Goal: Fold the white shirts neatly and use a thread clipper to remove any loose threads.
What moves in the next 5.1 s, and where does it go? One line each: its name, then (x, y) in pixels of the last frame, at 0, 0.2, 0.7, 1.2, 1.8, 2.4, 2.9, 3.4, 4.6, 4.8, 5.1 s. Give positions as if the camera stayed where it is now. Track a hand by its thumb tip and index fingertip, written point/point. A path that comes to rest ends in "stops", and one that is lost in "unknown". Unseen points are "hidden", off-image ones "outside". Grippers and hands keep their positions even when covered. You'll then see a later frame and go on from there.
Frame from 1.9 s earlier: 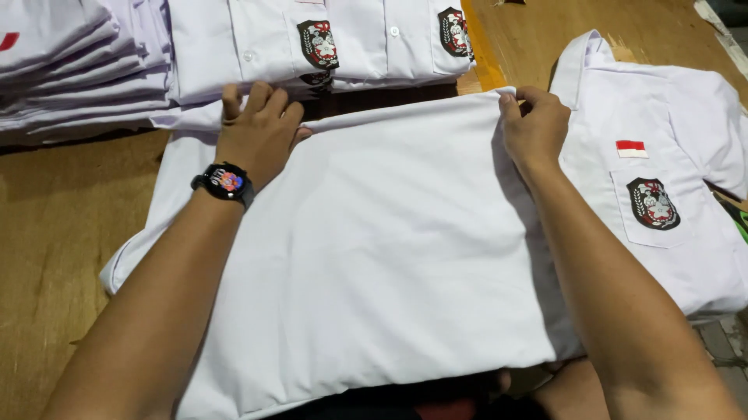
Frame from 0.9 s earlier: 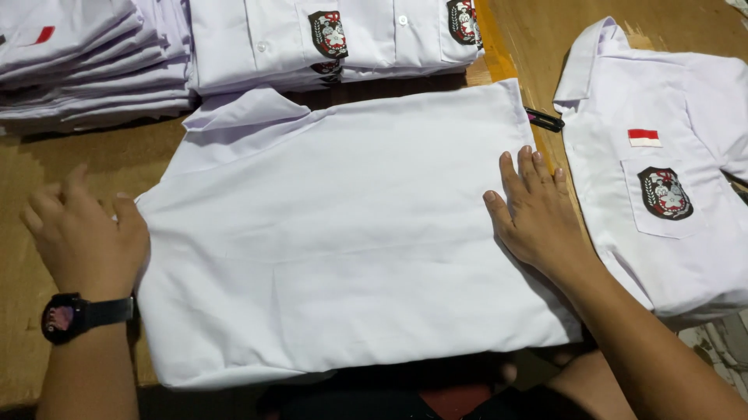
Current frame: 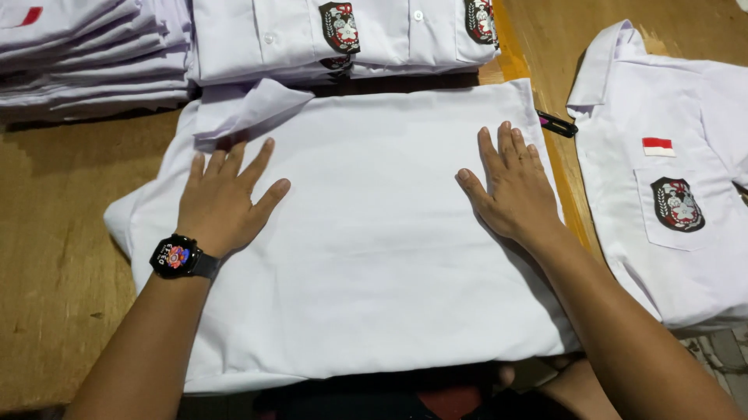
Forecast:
white short-sleeved shirt with badge: (351, 233) (358, 244) (358, 244) (358, 244) (358, 236) (338, 186) (350, 188) (348, 186) (345, 222) (338, 222) (345, 224)
left hand: (286, 180)/(268, 147) (292, 207)/(258, 157) (275, 280)/(226, 218) (143, 417)/outside (282, 398)/(278, 375) (76, 118)/(21, 82) (168, 239)/(155, 271) (168, 258)/(125, 241) (299, 280)/(295, 242) (359, 294)/(372, 245) (360, 293)/(369, 243)
right hand: (459, 168)/(484, 135) (456, 196)/(484, 145) (513, 279)/(545, 217) (542, 392)/(567, 375) (580, 338)/(580, 341) (613, 217)/(583, 191) (550, 210)/(573, 249) (558, 218)/(583, 248) (564, 255)/(572, 235) (574, 267)/(587, 253) (578, 252)/(579, 244)

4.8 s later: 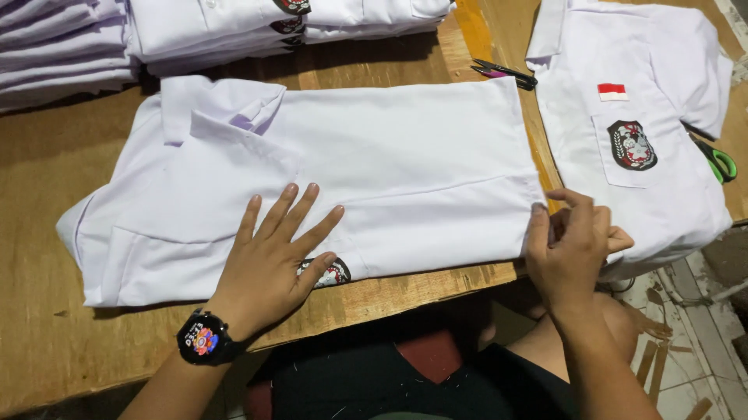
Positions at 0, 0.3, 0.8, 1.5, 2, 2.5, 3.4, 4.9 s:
white short-sleeved shirt with badge: (304, 189) (308, 188) (315, 187) (314, 191) (308, 191) (319, 182) (311, 182) (315, 187)
white collared shirt with flag patch: (631, 131) (631, 131) (649, 125) (635, 138) (619, 141) stops
left hand: (333, 257)/(341, 208) (334, 257)/(338, 206) (333, 256)/(338, 206) (333, 256)/(337, 205) (165, 219)/(133, 223) (132, 192)/(96, 198) (360, 248)/(361, 190) (137, 231)/(116, 268)
right hand: (539, 210)/(550, 195) (542, 196)/(544, 189) (676, 150)/(686, 148) (536, 174)/(522, 144) (488, 194)/(501, 167) (520, 172)/(541, 170) (389, 229)/(386, 218) (487, 186)/(487, 163)

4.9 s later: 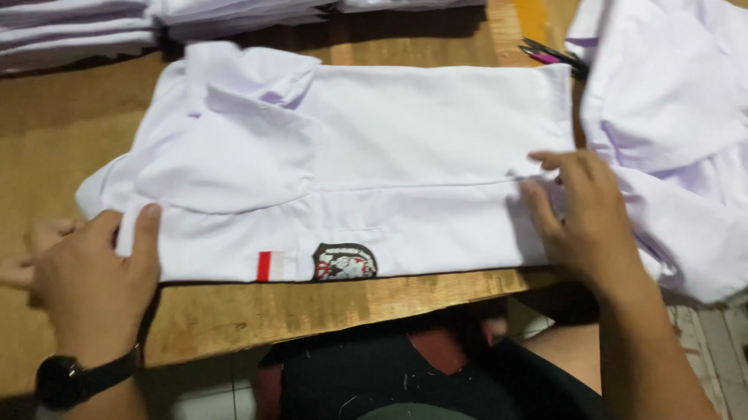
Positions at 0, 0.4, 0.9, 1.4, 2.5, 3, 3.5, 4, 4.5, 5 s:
white short-sleeved shirt with badge: (339, 173) (339, 171) (347, 207) (352, 196) (358, 205) (357, 205) (366, 197) (363, 200) (351, 198) (365, 205)
left hand: (152, 210)/(131, 247) (148, 210)/(123, 255) (152, 272)/(103, 285) (166, 146)/(162, 155) (256, 276)/(216, 220) (134, 318)/(138, 325) (133, 287)/(124, 300) (145, 285)/(96, 289) (321, 290)/(293, 218) (205, 91)/(206, 92)
right hand: (531, 186)/(533, 161) (565, 172)/(615, 160) (476, 206)/(483, 153) (276, 166)/(287, 154) (277, 290)/(278, 212) (523, 214)/(534, 163) (602, 185)/(612, 181) (586, 216)/(608, 190) (532, 224)/(548, 174) (493, 211)/(501, 155)

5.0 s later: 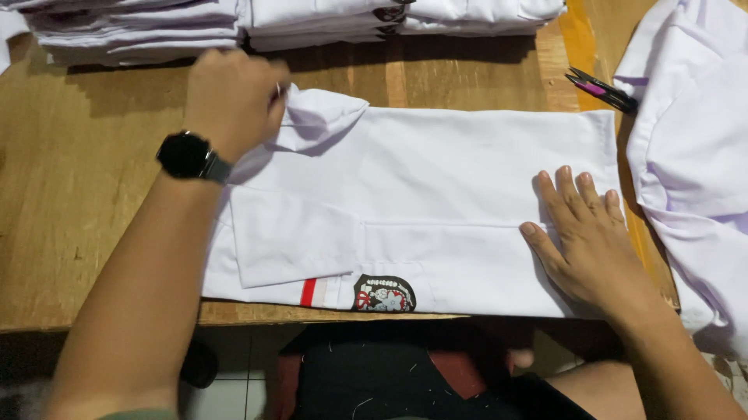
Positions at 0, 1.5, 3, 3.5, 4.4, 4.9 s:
white short-sleeved shirt with badge: (403, 210) (399, 207) (378, 207) (397, 205) (389, 228) (384, 224)
left hand: (277, 93)/(277, 94) (282, 73)/(224, 44) (234, 101)/(225, 128) (249, 101)/(240, 114) (218, 198)/(213, 221) (208, 191)/(170, 164)
right hand: (527, 231)/(540, 178) (544, 205)/(549, 156) (502, 181)/(535, 135) (548, 145)/(602, 100) (622, 231)/(588, 206) (325, 200)/(355, 219)

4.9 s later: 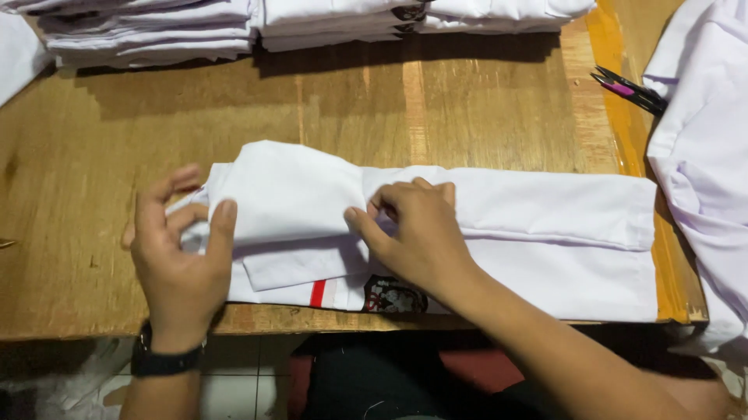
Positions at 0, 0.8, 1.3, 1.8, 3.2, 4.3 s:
left hand: (230, 204)/(191, 176) (302, 227)/(278, 174) (296, 268)/(317, 197) (299, 256)/(311, 201) (210, 150)/(204, 164) (225, 142)/(218, 156)
right hand: (347, 213)/(378, 233) (393, 222)/(420, 161) (586, 276)/(581, 224) (622, 291)/(603, 236) (558, 260)/(576, 219) (668, 198)/(620, 173)

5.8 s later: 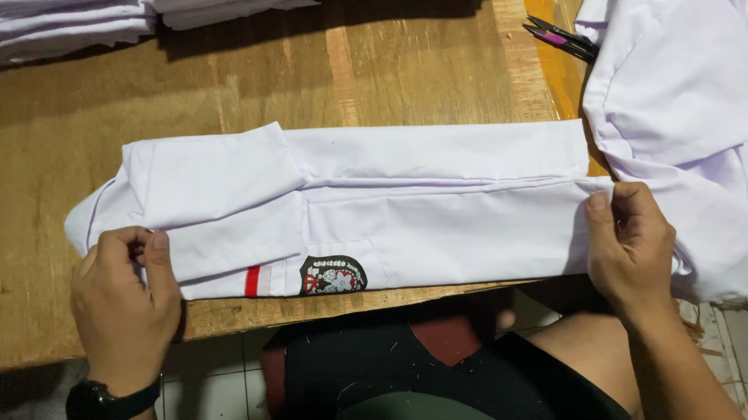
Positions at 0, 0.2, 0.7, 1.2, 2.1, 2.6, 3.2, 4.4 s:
left hand: (156, 238)/(148, 246) (203, 246)/(153, 227) (197, 239)/(131, 198) (140, 242)/(113, 226) (147, 263)/(126, 231) (303, 323)/(280, 230) (347, 268)/(323, 197) (229, 224)/(249, 191)
right hand: (598, 195)/(599, 205) (552, 213)/(573, 173) (561, 219)/(566, 204) (569, 203)/(588, 252) (574, 230)/(593, 275) (572, 199)/(586, 225) (508, 234)/(549, 184) (538, 222)/(519, 200)

